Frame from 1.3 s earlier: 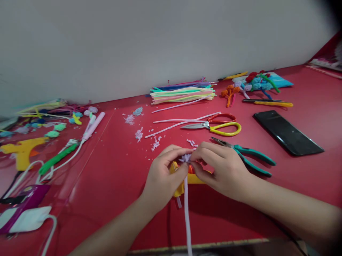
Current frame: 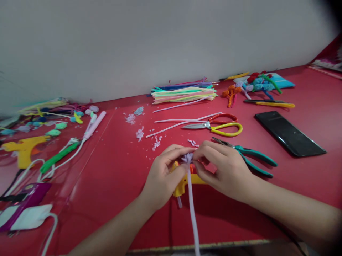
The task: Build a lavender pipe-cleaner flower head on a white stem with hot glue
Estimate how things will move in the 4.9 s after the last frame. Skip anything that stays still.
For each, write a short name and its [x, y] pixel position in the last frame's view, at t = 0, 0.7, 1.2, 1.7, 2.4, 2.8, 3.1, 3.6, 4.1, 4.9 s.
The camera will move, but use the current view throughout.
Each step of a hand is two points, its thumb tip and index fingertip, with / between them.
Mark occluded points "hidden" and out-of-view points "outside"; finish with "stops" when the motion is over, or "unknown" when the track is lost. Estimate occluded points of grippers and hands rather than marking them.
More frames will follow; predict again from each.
lavender pipe-cleaner flower on white stem: [188, 159] [189, 157] [188, 158] [188, 157] [188, 157] [191, 157] [185, 154] [215, 155] [214, 142] [208, 152]
left hand: [188, 165]/[199, 154] [190, 164]/[194, 153] [192, 164]/[195, 154] [192, 163]/[195, 154] [192, 163]/[195, 155] [191, 162]/[193, 151] [177, 162]/[184, 149] [175, 164]/[185, 165] [181, 156]/[185, 158] [208, 157]/[210, 148]
right hand: [198, 163]/[196, 165] [198, 161]/[195, 164] [197, 162]/[195, 166] [196, 162]/[195, 166] [198, 162]/[195, 166] [200, 160]/[197, 152] [191, 171]/[191, 172] [218, 148]/[214, 148] [217, 144]/[218, 144] [217, 147]/[215, 152]

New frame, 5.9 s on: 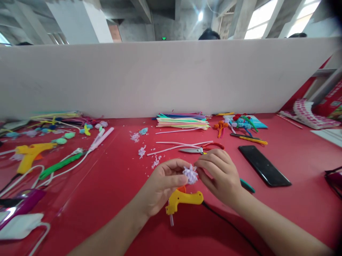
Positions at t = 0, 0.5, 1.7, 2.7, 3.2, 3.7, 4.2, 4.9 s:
lavender pipe-cleaner flower on white stem: [190, 174] [188, 173] [150, 145] [166, 159] [167, 159] stops
yellow hot glue gun: [178, 198] [178, 198] [176, 196] [207, 158] [208, 168] [207, 167] [207, 166] [206, 164]
left hand: [190, 180]/[190, 168] [188, 179]/[189, 168] [145, 140]/[154, 139] [162, 156]/[168, 159] [163, 156]/[169, 156] [164, 157]/[167, 159] [166, 161]/[168, 157] [166, 161]/[169, 157]
right hand: [199, 169]/[194, 168] [200, 170]/[195, 171] [184, 202]/[182, 189] [204, 167]/[198, 165] [207, 179]/[199, 181] [206, 176]/[206, 187] [206, 173]/[212, 187] [206, 171]/[213, 192]

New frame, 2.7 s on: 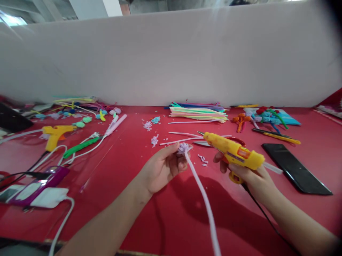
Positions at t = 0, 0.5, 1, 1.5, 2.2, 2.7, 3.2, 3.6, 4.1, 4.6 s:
lavender pipe-cleaner flower on white stem: [184, 149] [184, 150] [186, 152] [187, 150] [187, 149] [186, 148] [177, 143] [183, 146] [187, 152] [192, 156]
yellow hot glue gun: [234, 153] [238, 165] [234, 164] [235, 162] [234, 160] [233, 161] [223, 161] [197, 190] stops
left hand: [179, 146]/[187, 150] [179, 146]/[186, 146] [180, 148]/[184, 150] [183, 151]/[186, 148] [183, 152]/[187, 148] [185, 150]/[188, 147] [176, 143]/[177, 141] [182, 148]/[183, 143] [187, 152]/[188, 149] [192, 157]/[193, 152]
right hand: [228, 163]/[219, 160] [234, 176]/[222, 177] [232, 173]/[229, 184] [231, 169]/[235, 186] [231, 167]/[237, 191] [227, 169]/[236, 187] [217, 173]/[218, 173] [207, 181]/[203, 176] [203, 155]/[203, 158] [203, 151]/[202, 151]

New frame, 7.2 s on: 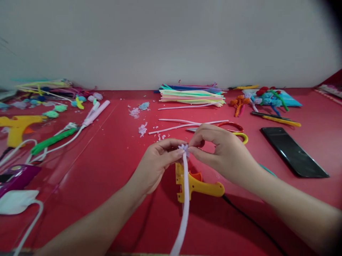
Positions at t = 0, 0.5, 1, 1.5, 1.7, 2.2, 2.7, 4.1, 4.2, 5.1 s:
lavender pipe-cleaner flower on white stem: [184, 149] [184, 149] [184, 150] [184, 148] [183, 148] [183, 146] [176, 142] [178, 147] [179, 148] [173, 142]
yellow hot glue gun: [190, 184] [190, 184] [190, 184] [190, 184] [190, 184] [190, 184] [186, 184] [228, 137] [229, 137] [220, 148]
left hand: [186, 152]/[186, 146] [186, 151]/[185, 146] [188, 151]/[186, 147] [185, 149]/[185, 147] [184, 150]/[184, 144] [184, 150]/[185, 142] [177, 144]/[177, 136] [179, 148]/[182, 140] [180, 149]/[184, 139] [173, 145]/[176, 134]
right hand: [192, 147]/[196, 154] [191, 148]/[196, 152] [192, 148]/[196, 152] [194, 142]/[196, 145] [198, 140]/[201, 143] [199, 139]/[201, 143] [203, 195]/[193, 184] [223, 142]/[217, 152] [223, 141]/[217, 153] [210, 160]/[212, 157]

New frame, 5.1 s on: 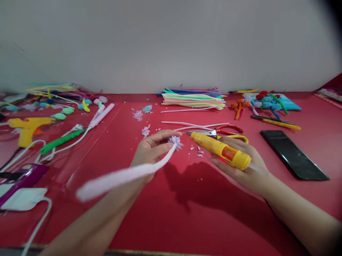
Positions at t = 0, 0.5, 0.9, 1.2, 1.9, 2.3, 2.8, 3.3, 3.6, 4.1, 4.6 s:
lavender pipe-cleaner flower on white stem: [175, 143] [178, 144] [178, 144] [179, 144] [178, 144] [178, 144] [178, 143] [165, 134] [171, 138] [179, 146] [182, 147]
yellow hot glue gun: [220, 149] [229, 144] [231, 146] [229, 146] [228, 143] [228, 143] [228, 143] [214, 150] [186, 180] [189, 181] [189, 181]
left hand: [176, 145]/[178, 135] [177, 147]/[179, 137] [178, 143]/[180, 136] [177, 143]/[180, 135] [178, 144]/[180, 136] [178, 144]/[180, 136] [178, 144]/[179, 136] [165, 135]/[166, 128] [170, 138]/[171, 131] [179, 146]/[180, 138] [182, 148]/[183, 139]
right hand: [211, 161]/[212, 158] [215, 152]/[215, 150] [224, 152]/[221, 163] [223, 152]/[225, 167] [222, 148]/[233, 171] [224, 149]/[233, 171] [223, 149]/[235, 172] [207, 163]/[208, 159] [199, 181]/[191, 168] [200, 148]/[200, 152] [200, 141]/[196, 143]

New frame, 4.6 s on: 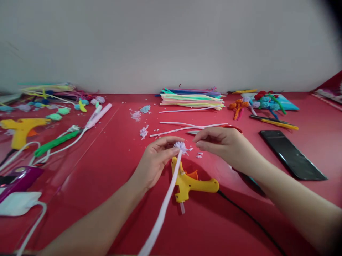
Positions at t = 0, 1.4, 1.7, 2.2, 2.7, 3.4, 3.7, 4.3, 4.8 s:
lavender pipe-cleaner flower on white stem: [181, 149] [186, 151] [186, 150] [186, 151] [186, 152] [183, 148] [185, 152] [187, 153] [188, 153]
small lavender pipe-cleaner petal: [194, 144] [190, 150] [190, 150] [190, 151] [190, 151] hidden hidden hidden hidden
left hand: [181, 150]/[182, 141] [187, 155]/[187, 145] [186, 154]/[186, 144] [186, 155]/[188, 145] [187, 155]/[187, 146] [182, 152]/[183, 142] [184, 157]/[187, 147] [187, 157]/[188, 148] [187, 157]/[189, 148]
right hand: [199, 142]/[195, 144] [194, 150]/[195, 153] [194, 149]/[195, 153] [195, 150]/[197, 153] [193, 149]/[199, 155] [201, 146]/[200, 147] [200, 149]/[198, 149] [194, 152]/[196, 154] [195, 153]/[197, 156]

